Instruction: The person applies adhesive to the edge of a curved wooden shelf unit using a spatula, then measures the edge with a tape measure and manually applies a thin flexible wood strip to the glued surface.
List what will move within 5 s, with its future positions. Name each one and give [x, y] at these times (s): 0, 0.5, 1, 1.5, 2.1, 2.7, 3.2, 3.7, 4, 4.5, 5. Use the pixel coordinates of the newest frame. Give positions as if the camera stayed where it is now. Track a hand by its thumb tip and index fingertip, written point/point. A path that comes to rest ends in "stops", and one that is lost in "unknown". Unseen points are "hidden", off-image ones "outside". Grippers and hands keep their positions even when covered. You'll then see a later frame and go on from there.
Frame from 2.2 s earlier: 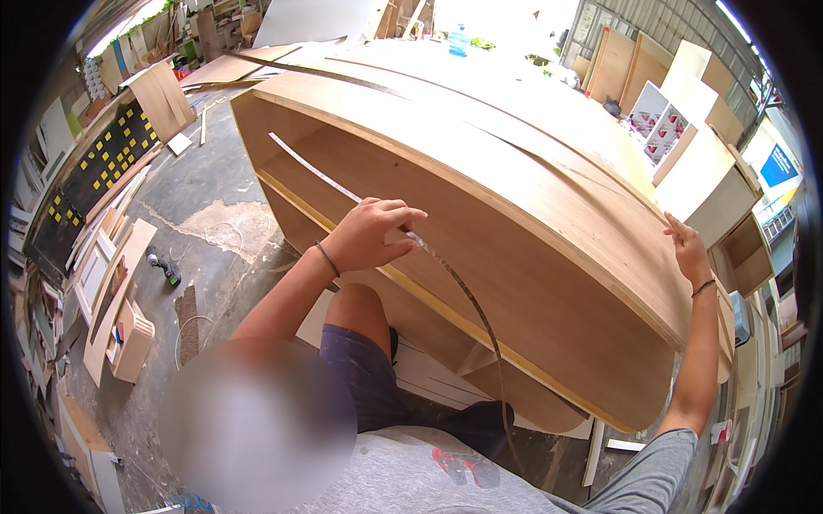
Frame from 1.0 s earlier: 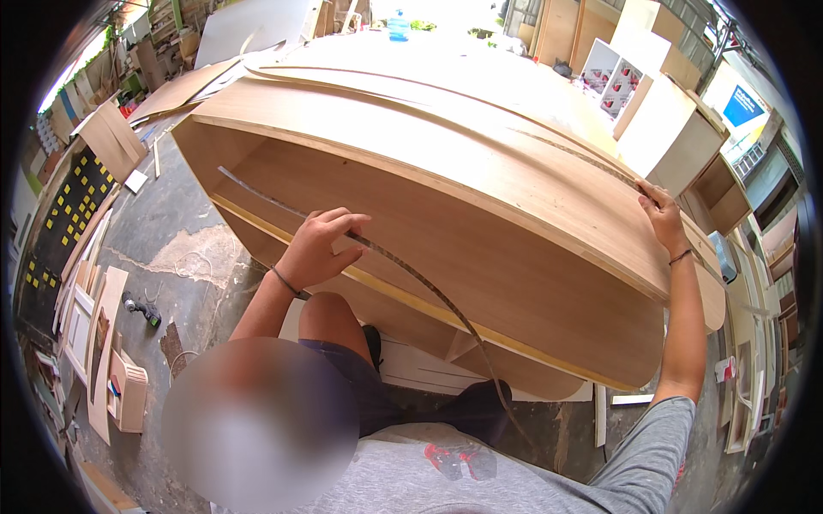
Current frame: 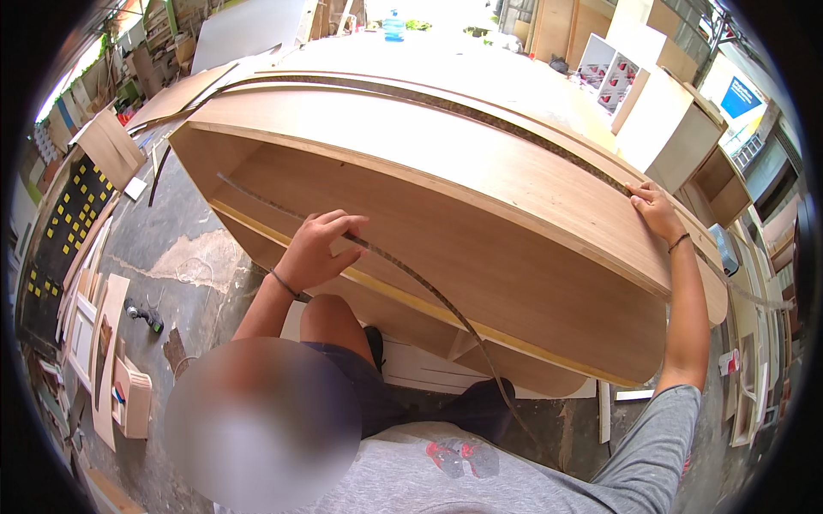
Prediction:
thin wood edging strip: [449, 305] [448, 302] [444, 295] [447, 295] [440, 292] [424, 314] [343, 271] [306, 254] [302, 245] stops
long wood edging strip: [495, 121] [491, 118] [478, 112] [490, 119] [462, 117] [462, 117] hidden hidden hidden hidden hidden
left hand: [358, 250]/[365, 222] [360, 252]/[365, 224] [364, 252]/[368, 224] [368, 253]/[372, 226] [379, 258]/[384, 240] [333, 277]/[332, 270] [231, 213]/[239, 209] [235, 202]/[241, 203] [238, 203]/[243, 204] [234, 201]/[233, 204] [242, 203]/[236, 205]
right hand: [634, 199]/[627, 185] [631, 197]/[625, 185] [632, 198]/[627, 182] [637, 198]/[636, 172] [657, 211]/[664, 178] [483, 320]/[471, 317] [436, 295]/[431, 297] [387, 309]/[386, 306] [372, 286]/[374, 275] [347, 269]/[347, 261] [342, 268]/[344, 265]

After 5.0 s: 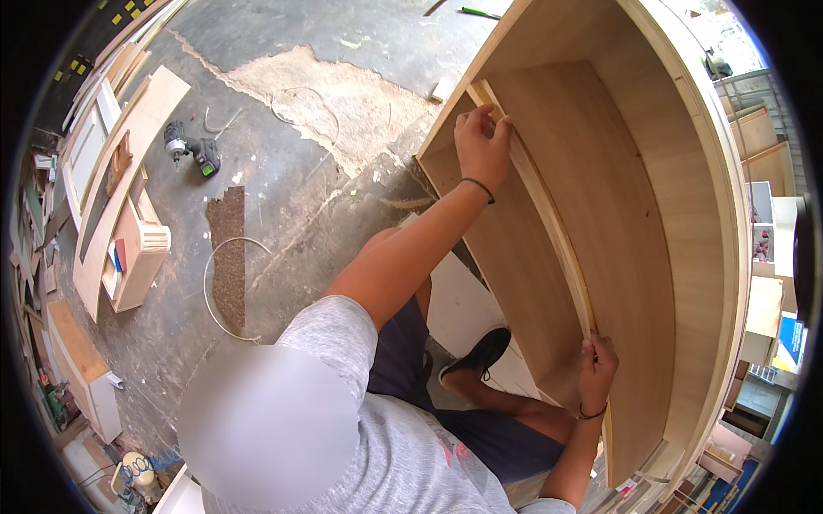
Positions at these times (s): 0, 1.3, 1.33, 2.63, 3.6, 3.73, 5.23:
thin wood edging strip: [581, 285] [589, 294] [590, 296] [592, 303] [587, 303] [589, 306] [585, 293]
right hand: [587, 341]/[587, 334] [595, 333]/[597, 328] [595, 333]/[597, 329] [598, 330]/[597, 315] [591, 332]/[591, 321] [589, 332]/[589, 320] [588, 320]/[596, 311]

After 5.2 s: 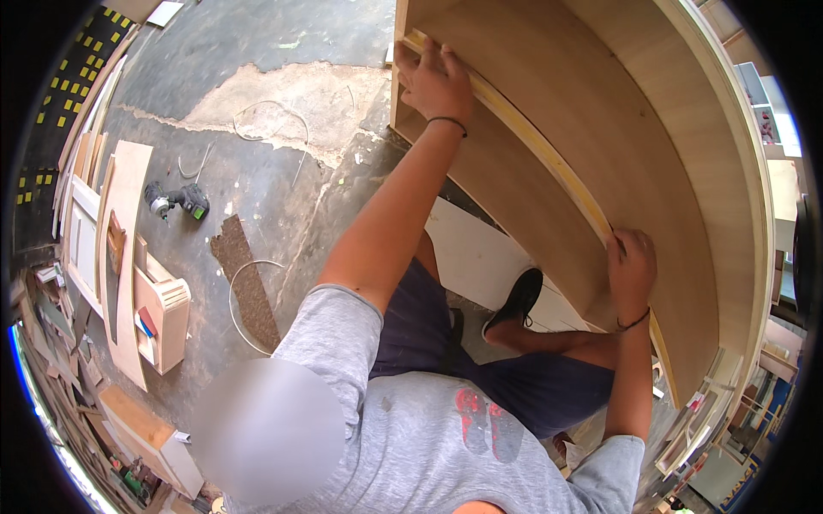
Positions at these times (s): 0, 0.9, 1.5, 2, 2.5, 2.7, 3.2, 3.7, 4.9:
thin wood edging strip: [599, 212] [513, 109] [470, 74] [490, 103] [456, 78] [448, 76] [589, 209] [594, 219] [613, 249]
left hand: [450, 51]/[430, 42] [459, 58]/[429, 40] [436, 46]/[411, 36] outside/[396, 9] [389, 7]/[392, 8] [387, 9]/[390, 9] [409, 47]/[395, 30] [561, 172]/[571, 174] [566, 179]/[580, 163]
right hand: [611, 239]/[618, 229] [522, 113]/[534, 111] [481, 74]/[491, 74] [431, 45]/[451, 42] [416, 38]/[441, 31] [411, 36]/[437, 29] [448, 63]/[449, 58] [603, 240]/[602, 235] [620, 271]/[625, 265]

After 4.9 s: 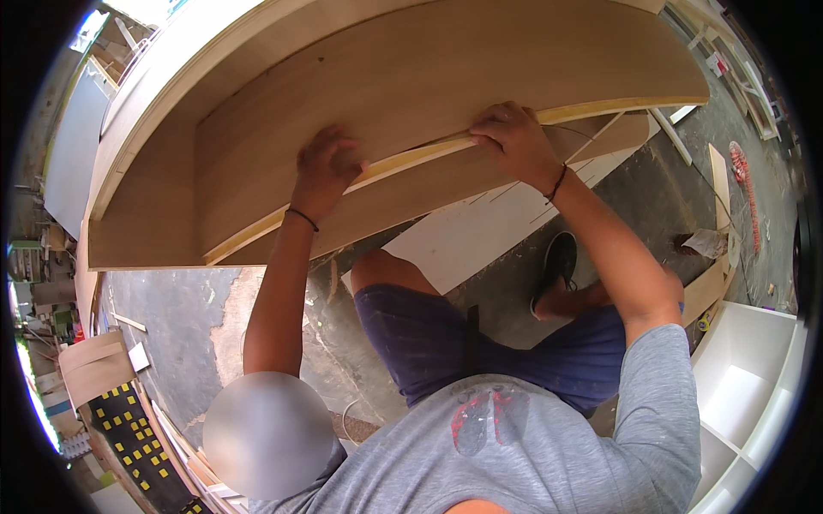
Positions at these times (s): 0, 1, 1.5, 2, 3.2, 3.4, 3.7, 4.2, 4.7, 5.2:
thin wood edging strip: [450, 139] [426, 149] [450, 139] [475, 133] [527, 115] [530, 114] [527, 117] [520, 119] [556, 109] [570, 111]
left hand: [362, 166]/[354, 144] [407, 157]/[404, 141] [401, 154]/[398, 140] [397, 150]/[397, 135] [484, 128]/[491, 122] [498, 122]/[500, 116] [498, 125]/[507, 120] [502, 124]/[508, 117] [505, 118]/[501, 111] [486, 125]/[490, 120]
right hand: [475, 140]/[471, 132] [446, 143]/[442, 139] [476, 137]/[470, 130] [605, 138]/[602, 129] [584, 116]/[583, 108] [565, 118]/[564, 112] [547, 119]/[548, 114] [535, 119]/[535, 115] [588, 118]/[583, 106] [672, 137]/[677, 129]

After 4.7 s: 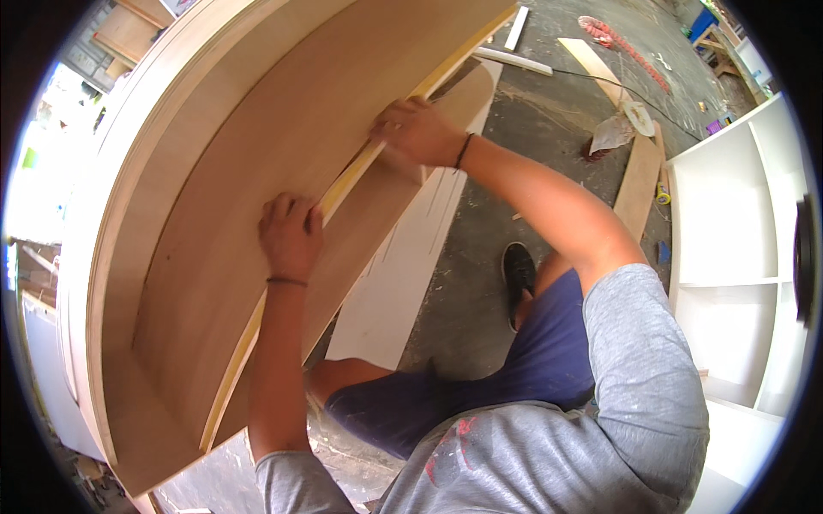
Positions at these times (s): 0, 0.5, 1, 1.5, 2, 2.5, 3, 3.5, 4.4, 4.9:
thin wood edging strip: [358, 161] [370, 152] [376, 148] [383, 139] [387, 135] [400, 118] [405, 111] [405, 112] [418, 94] [427, 81]
left hand: [318, 208]/[311, 205] [304, 232]/[303, 227] [307, 236]/[303, 231] [361, 174]/[363, 164] [358, 175]/[361, 161] [375, 140]/[381, 127] [367, 148]/[378, 135] [364, 151]/[376, 137] [417, 99]/[417, 94] [428, 75]/[425, 73]
right hand: [394, 140]/[382, 133] [502, 75]/[502, 62] [477, 46]/[474, 41] [481, 41]/[474, 40] [480, 46]/[472, 42] [480, 45]/[473, 42] [528, 38]/[524, 42] [504, 7]/[506, 4] stops

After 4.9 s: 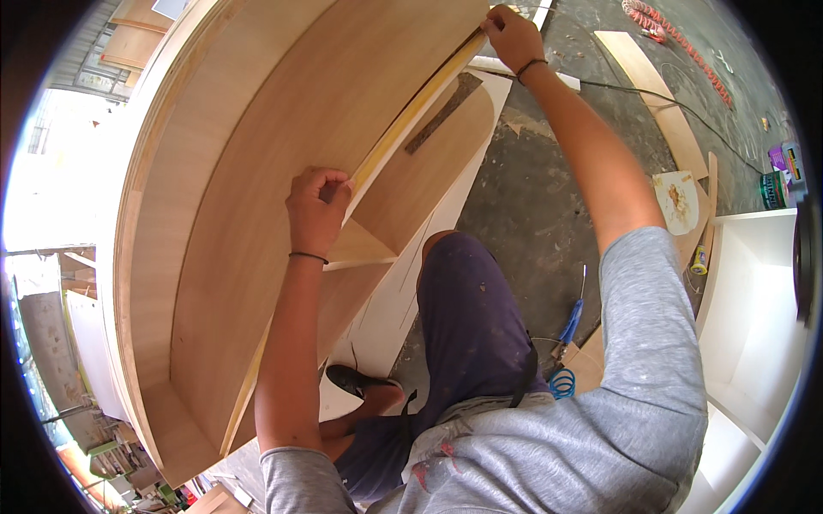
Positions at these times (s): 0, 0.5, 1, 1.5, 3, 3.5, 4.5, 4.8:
thin wood edging strip: [355, 180] [358, 179] [363, 176] [364, 182] [397, 145] stops
left hand: [345, 185]/[341, 184] [348, 188]/[343, 187] [355, 183]/[346, 185] [354, 182]/[348, 170] [379, 155]/[371, 144] [383, 155]/[376, 146] [381, 152]/[373, 144] [382, 148]/[375, 138]
right hand: [478, 24]/[485, 17] [434, 81]/[434, 80] [403, 123]/[400, 115] [374, 156]/[376, 143] [489, 40]/[485, 24] [501, 54]/[497, 27] [480, 61]/[482, 32] [458, 59]/[454, 47]

